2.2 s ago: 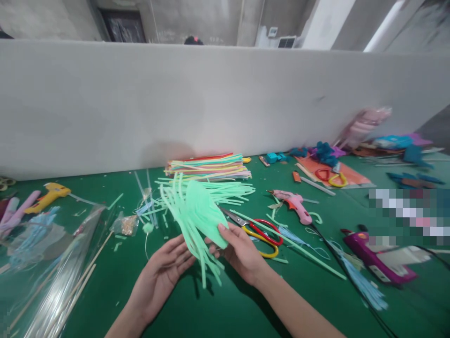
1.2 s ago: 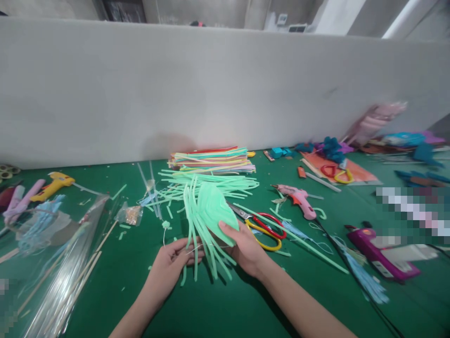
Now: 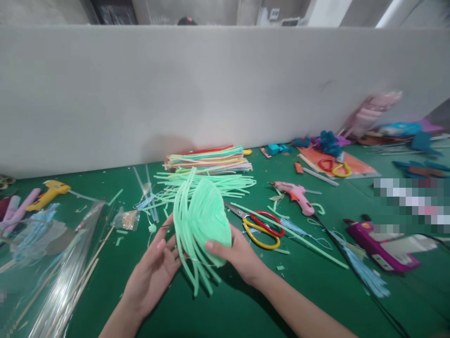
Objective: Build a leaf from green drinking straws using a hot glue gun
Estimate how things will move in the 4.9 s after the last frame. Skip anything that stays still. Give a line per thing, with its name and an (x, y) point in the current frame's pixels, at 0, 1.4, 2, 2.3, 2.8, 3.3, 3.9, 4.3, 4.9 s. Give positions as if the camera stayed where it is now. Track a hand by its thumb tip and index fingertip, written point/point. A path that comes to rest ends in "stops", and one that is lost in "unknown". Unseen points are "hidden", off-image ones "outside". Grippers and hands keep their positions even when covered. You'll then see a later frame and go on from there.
green leaf with loose strands: (202, 221) (217, 244) (188, 215) (173, 205) (184, 206) (186, 214) (177, 212) (174, 209) (170, 207)
pink hot glue gun: (295, 192) (295, 192) (295, 192) (295, 192) (295, 192) (299, 191) (294, 188) (254, 200) (252, 209)
left hand: (169, 239)/(176, 218) (190, 244)/(187, 228) (181, 222)/(163, 193) (171, 213)/(143, 188) (180, 217)/(159, 192) (184, 225)/(157, 193) (175, 226)/(150, 195) (172, 223)/(147, 198) (168, 221)/(147, 198)
right hand: (207, 244)/(205, 223) (230, 210)/(221, 223) (239, 200)/(226, 207) (219, 218)/(211, 221) (206, 238)/(204, 235) (297, 197)/(304, 195) (294, 193)/(305, 194) (242, 211)/(250, 208) (237, 219)/(250, 227)

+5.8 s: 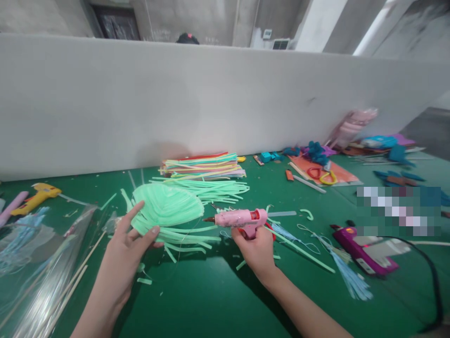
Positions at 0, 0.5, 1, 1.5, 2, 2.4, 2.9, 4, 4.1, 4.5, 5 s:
pink hot glue gun: (246, 219) (246, 219) (245, 220) (244, 219) (244, 220) (245, 220) (246, 219) (247, 226) (247, 226) (246, 227) (245, 230)
right hand: (235, 228)/(246, 241) (235, 228)/(245, 240) (235, 228)/(245, 242) (235, 228)/(245, 241) (237, 228)/(248, 244) (236, 228)/(247, 243) (237, 227)/(246, 241) (236, 227)/(240, 226) stops

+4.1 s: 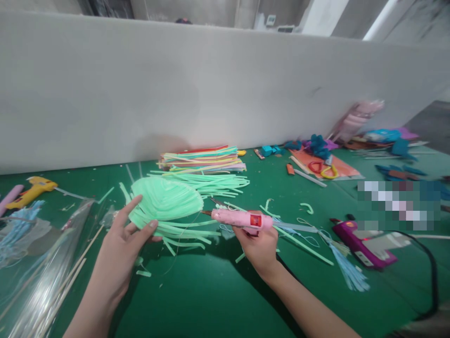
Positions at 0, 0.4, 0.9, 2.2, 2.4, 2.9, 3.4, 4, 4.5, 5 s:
pink hot glue gun: (247, 220) (247, 221) (245, 224) (247, 224) (245, 226) (243, 227) (244, 226) (245, 226) (245, 224) (270, 194)
right hand: (236, 221)/(239, 220) (236, 220)/(239, 220) (235, 221)/(237, 221) (237, 222)/(237, 219) (235, 224)/(234, 221) (234, 225)/(233, 221) (235, 225)/(233, 221) (236, 224)/(234, 222) (233, 225)/(235, 219) (266, 201)/(273, 201)

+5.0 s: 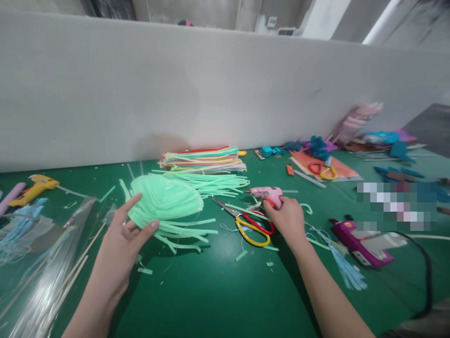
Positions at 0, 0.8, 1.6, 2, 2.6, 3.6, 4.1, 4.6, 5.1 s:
green leaf with loose strands: (165, 203) (174, 209) (180, 214) (179, 213) (203, 231) (189, 224) (180, 218) (178, 216) (184, 225)
left hand: (163, 219)/(141, 194) (170, 225)/(151, 196) (177, 225)/(155, 199) (176, 224)/(155, 199) (197, 233)/(180, 206) (185, 229)/(169, 207) (178, 224)/(160, 203) (177, 223)/(158, 203) (174, 230)/(168, 216)
right hand: (266, 201)/(273, 201) (212, 236)/(209, 238) (222, 225)/(223, 234) (216, 236)/(216, 241) (209, 277)/(192, 247) (210, 252)/(202, 250) (213, 235)/(212, 241) (214, 228)/(215, 233) (215, 239)/(214, 240)

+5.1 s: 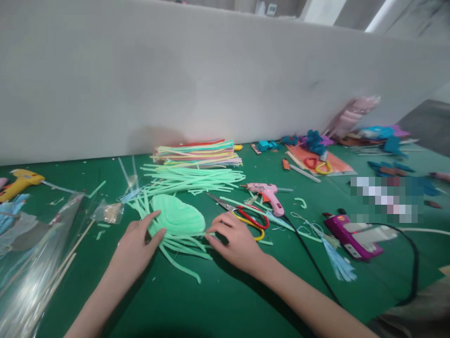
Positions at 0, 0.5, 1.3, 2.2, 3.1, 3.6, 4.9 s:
left hand: (165, 226)/(160, 211) (175, 263)/(183, 241) (187, 274)/(191, 237) (192, 282)/(195, 237) (191, 244)/(193, 245) (192, 242)/(194, 243) (198, 258)/(199, 233)
right hand: (208, 235)/(207, 235) (206, 242)/(204, 243) (206, 237)/(207, 242) (203, 231)/(204, 234) (204, 238)/(203, 236) (203, 237)/(201, 235) (205, 246)/(200, 239)

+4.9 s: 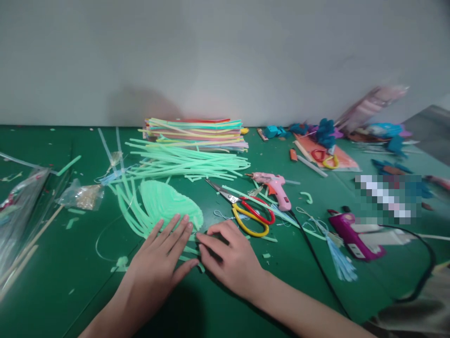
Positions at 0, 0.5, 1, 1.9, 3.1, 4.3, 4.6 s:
left hand: (194, 255)/(196, 226) (197, 261)/(193, 237) (198, 265)/(196, 240) (197, 269)/(193, 236) (153, 234)/(156, 232) (156, 281)/(163, 229) (162, 287)/(164, 229)
right hand: (204, 244)/(198, 234) (200, 229)/(198, 228) (201, 226)/(200, 226) (195, 221)/(200, 216) (207, 225)/(210, 224) (200, 256)/(190, 242) (195, 264)/(187, 251)

